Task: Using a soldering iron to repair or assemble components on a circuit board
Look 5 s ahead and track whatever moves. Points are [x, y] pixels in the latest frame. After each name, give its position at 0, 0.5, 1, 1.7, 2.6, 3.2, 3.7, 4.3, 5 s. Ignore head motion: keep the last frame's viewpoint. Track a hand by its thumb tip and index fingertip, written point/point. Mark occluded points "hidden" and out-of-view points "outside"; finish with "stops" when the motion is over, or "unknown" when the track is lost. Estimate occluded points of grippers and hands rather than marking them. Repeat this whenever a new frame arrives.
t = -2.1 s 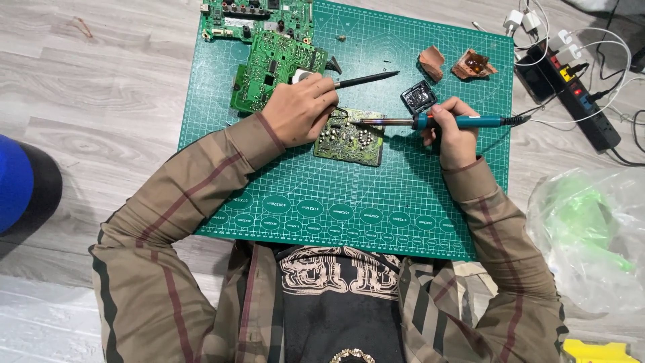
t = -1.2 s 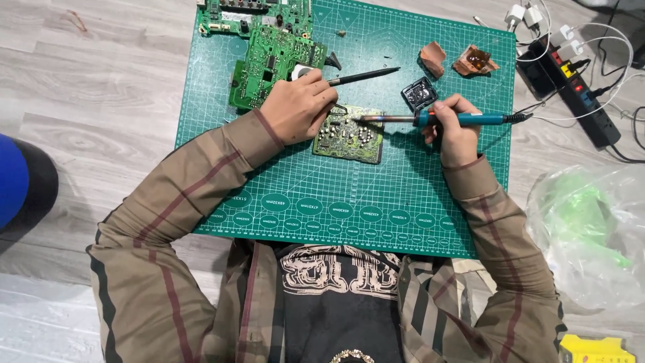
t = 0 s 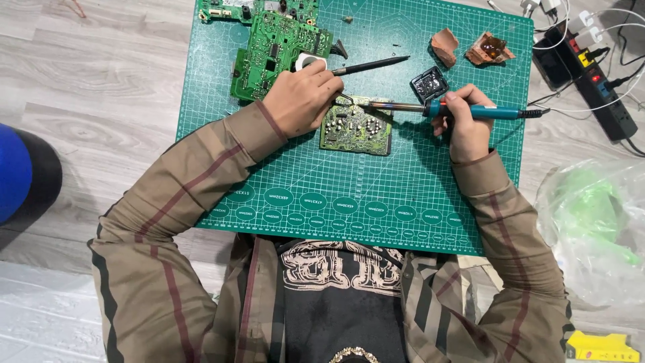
teal soldering iron: [443, 110] [443, 111] [443, 110] [442, 112] [444, 110] [443, 111] [444, 111] [473, 103] [478, 98]
small yellow-green circuit board: [357, 126] [357, 126] [357, 126] [357, 126] [357, 126] [357, 126] [357, 126] [364, 138] [366, 138]
curved black tweezers: [339, 97] [339, 97] [340, 97] [339, 99] [339, 99] [338, 99] [339, 97] [336, 117] hidden
left hand: [332, 90]/[335, 86] [332, 88]/[335, 83] [334, 92]/[336, 87] [331, 92]/[334, 89] [332, 93]/[334, 90] [331, 93]/[333, 89] [332, 91]/[335, 88] [328, 116]/[332, 108] [343, 97]/[343, 101]
right hand: [450, 95]/[452, 105] [449, 95]/[451, 105] [449, 95]/[451, 104] [448, 96]/[451, 106] [448, 94]/[450, 105] [448, 95]/[451, 107] [450, 95]/[452, 106] [492, 85]/[482, 98] [498, 82]/[487, 94]

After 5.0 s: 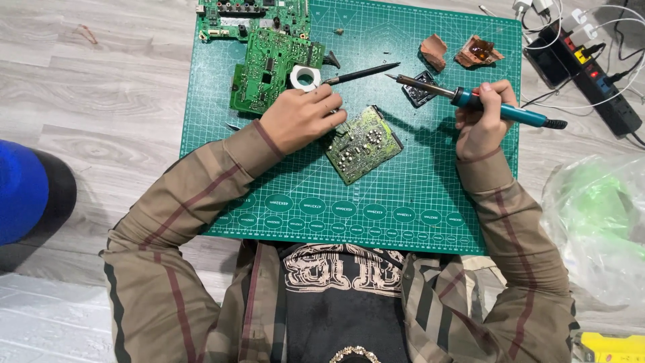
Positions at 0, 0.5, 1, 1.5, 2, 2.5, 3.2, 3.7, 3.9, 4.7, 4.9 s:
small yellow-green circuit board: [362, 144] [363, 143] [350, 121] [357, 142] [358, 143] [358, 143] [358, 133] stops
left hand: [338, 106]/[337, 110] [343, 111]/[336, 118] [322, 104]/[323, 109] [333, 100]/[337, 104] [347, 101]/[350, 111] [346, 106]/[345, 113] [336, 130]/[341, 128] [333, 98]/[341, 102] [332, 94]/[338, 101] stops

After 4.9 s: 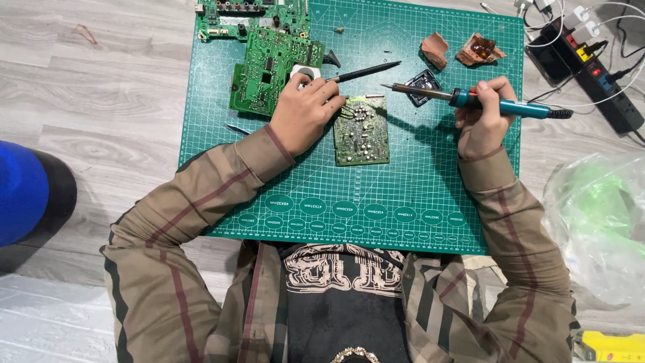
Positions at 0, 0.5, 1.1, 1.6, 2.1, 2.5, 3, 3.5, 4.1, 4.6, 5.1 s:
small yellow-green circuit board: [361, 131] [360, 126] [353, 126] [353, 124] stops
left hand: [336, 91]/[339, 100] [331, 118]/[339, 110] [334, 120]/[341, 109] [331, 89]/[331, 96] [332, 93]/[329, 97] [331, 112]/[338, 104] [327, 98]/[336, 89] [334, 80]/[336, 85] [335, 82]/[334, 87] [340, 81]/[335, 90] [344, 81]/[342, 88]

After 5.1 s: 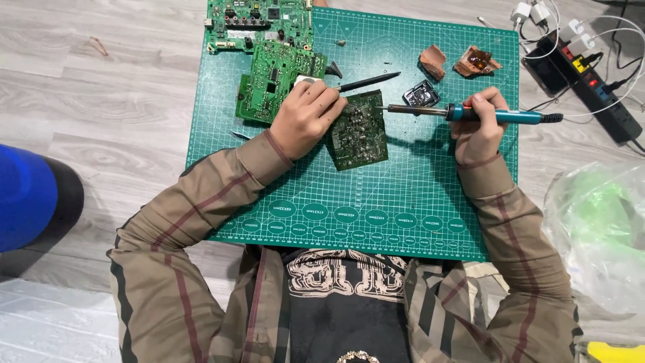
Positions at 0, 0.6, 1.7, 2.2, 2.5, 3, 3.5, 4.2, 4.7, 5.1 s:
teal soldering iron: [466, 114] [466, 113] [457, 119] [448, 118] stops
left hand: [345, 92]/[343, 98] [336, 95]/[344, 100] [335, 98]/[347, 98] [336, 105]/[341, 96] stops
right hand: [482, 93]/[474, 107] [481, 94]/[473, 107] [493, 102]/[467, 110] [468, 107]/[454, 111] [467, 106]/[452, 111] [467, 106]/[452, 111] [464, 106]/[451, 110] [465, 106]/[452, 111] stops

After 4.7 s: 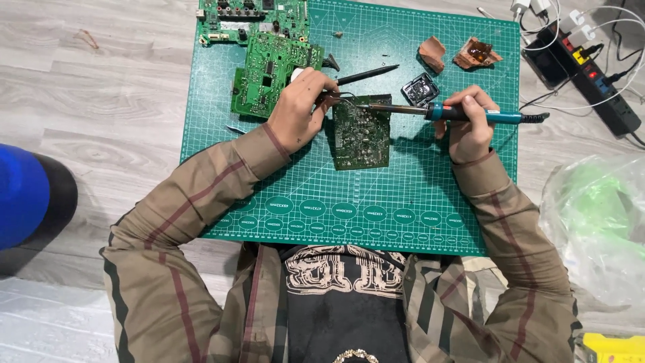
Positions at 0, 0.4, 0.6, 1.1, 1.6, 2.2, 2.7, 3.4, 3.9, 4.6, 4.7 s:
teal soldering iron: [450, 113] [450, 113] [450, 111] [451, 112] [452, 112] [468, 111] [467, 111] [468, 111] [464, 113] [470, 109] [469, 109]
right hand: [467, 98]/[454, 106] [468, 97]/[455, 106] [468, 97]/[455, 106] [469, 98]/[455, 105] [470, 97]/[456, 105] [493, 89]/[484, 99] [485, 87]/[481, 102] [487, 88]/[481, 102] [480, 88]/[477, 102] [489, 87]/[484, 99] [488, 87]/[481, 99]

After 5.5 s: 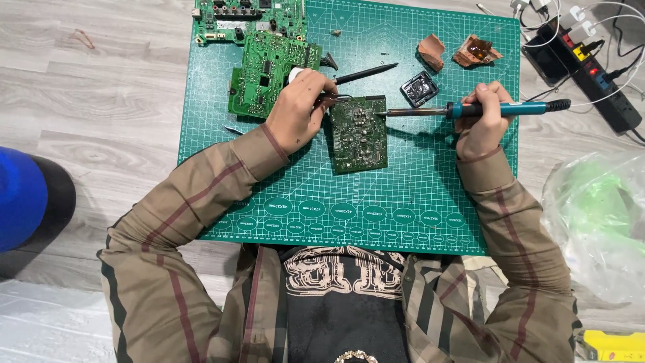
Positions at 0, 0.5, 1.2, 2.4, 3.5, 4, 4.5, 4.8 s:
left hand: [332, 92]/[336, 94] [333, 92]/[336, 95] [327, 102]/[335, 92] stops

